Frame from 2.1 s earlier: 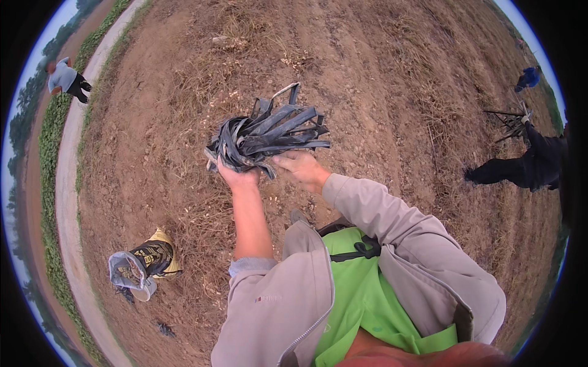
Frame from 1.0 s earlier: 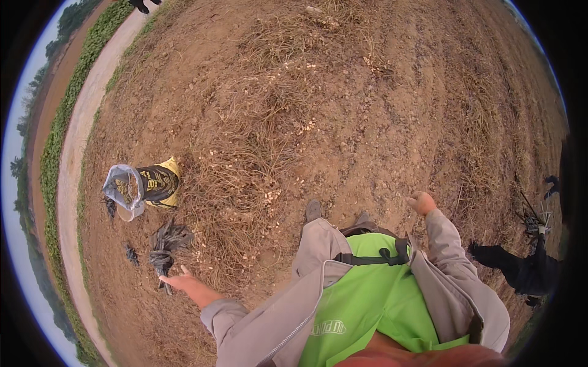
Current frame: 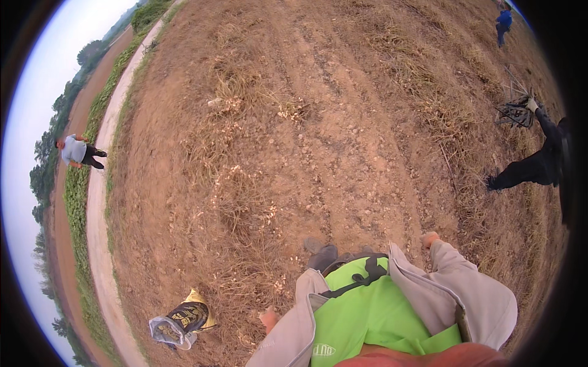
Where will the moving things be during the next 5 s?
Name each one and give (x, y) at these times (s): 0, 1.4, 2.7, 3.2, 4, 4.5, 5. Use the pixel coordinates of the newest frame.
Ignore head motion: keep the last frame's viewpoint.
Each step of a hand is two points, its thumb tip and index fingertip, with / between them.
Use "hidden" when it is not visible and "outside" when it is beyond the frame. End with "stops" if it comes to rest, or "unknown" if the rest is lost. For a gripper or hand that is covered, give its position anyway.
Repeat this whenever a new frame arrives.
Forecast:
left hand: (267, 304)/(269, 306) (237, 213)/(239, 218) (189, 163)/(192, 167) (172, 148)/(173, 152) (156, 111)/(156, 114) (145, 104)/(146, 107) (142, 84)/(142, 87)
right hand: (419, 245)/(424, 243) (352, 117)/(358, 120) (247, 58)/(254, 59) (251, 76)/(258, 78) (224, 77)/(228, 77) (164, 46)/(167, 46) (188, 59)/(192, 59)

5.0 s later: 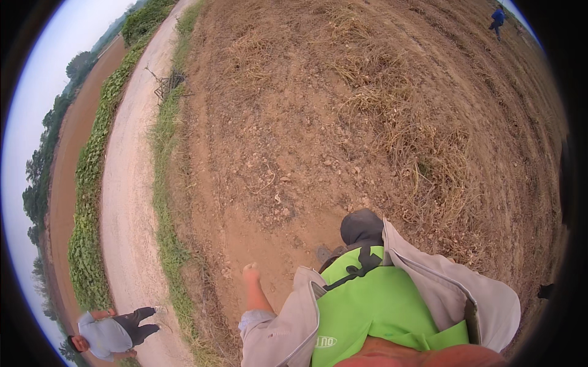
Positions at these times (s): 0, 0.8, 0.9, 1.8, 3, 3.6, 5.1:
loose tangle of black drip tape: (170, 84) (170, 84) (170, 84) (170, 84) (170, 84) (170, 84) (176, 63)
left hand: (257, 265)/(254, 266) (224, 207)/(223, 211) (217, 202)/(217, 206) (165, 140)/(164, 145) (161, 87)/(156, 91) (167, 81)/(162, 84) (171, 44)/(169, 45)
right hand: (433, 253)/(436, 251) (275, 104)/(281, 104) (266, 100)/(271, 99) (280, 112)/(283, 113) (224, 73)/(228, 75) (215, 51)/(218, 51) (184, 50)/(192, 49)

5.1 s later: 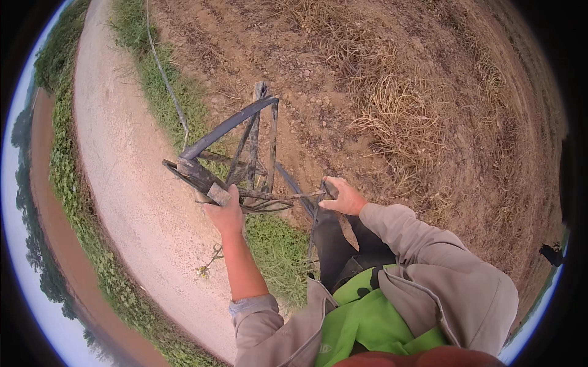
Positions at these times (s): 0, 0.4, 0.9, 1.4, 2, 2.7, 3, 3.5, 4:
loose tangle of black drip tape: (225, 174) (299, 85) (439, 57) (543, 145) (518, 163) (500, 123) (540, 146) (553, 173) (529, 198)
left hand: (233, 186)/(218, 182) (341, 118)/(323, 90) (521, 149)/(515, 116) (476, 226)/(480, 174) (466, 188)/(480, 169) (533, 116)/(536, 103) (555, 187)/(556, 185) (503, 205)/(520, 148) (445, 163)/(443, 151)
right hand: (323, 204)/(329, 177) (352, 202)/(369, 97) (486, 175)/(491, 143) (560, 182)/(556, 175) (549, 222)/(545, 220) (506, 189)/(515, 157) (542, 170)/(543, 165) (560, 190)/(558, 185) (545, 246)/(545, 242)

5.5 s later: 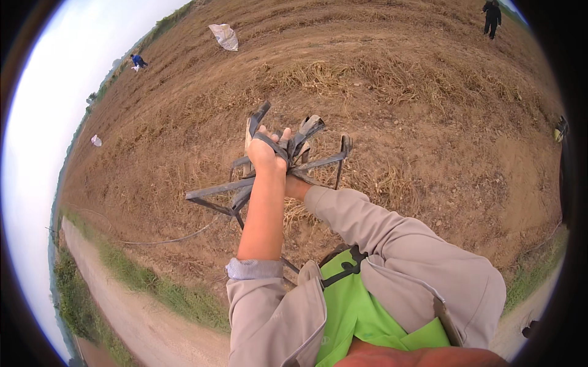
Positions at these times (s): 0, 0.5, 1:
loose tangle of black drip tape: (287, 158) (278, 159) (305, 107)
left hand: (261, 132)/(259, 126) (250, 146)/(251, 146) (316, 203)/(291, 181)
right hand: (264, 190)/(271, 183) (255, 174)/(257, 170) (305, 98)/(305, 97)

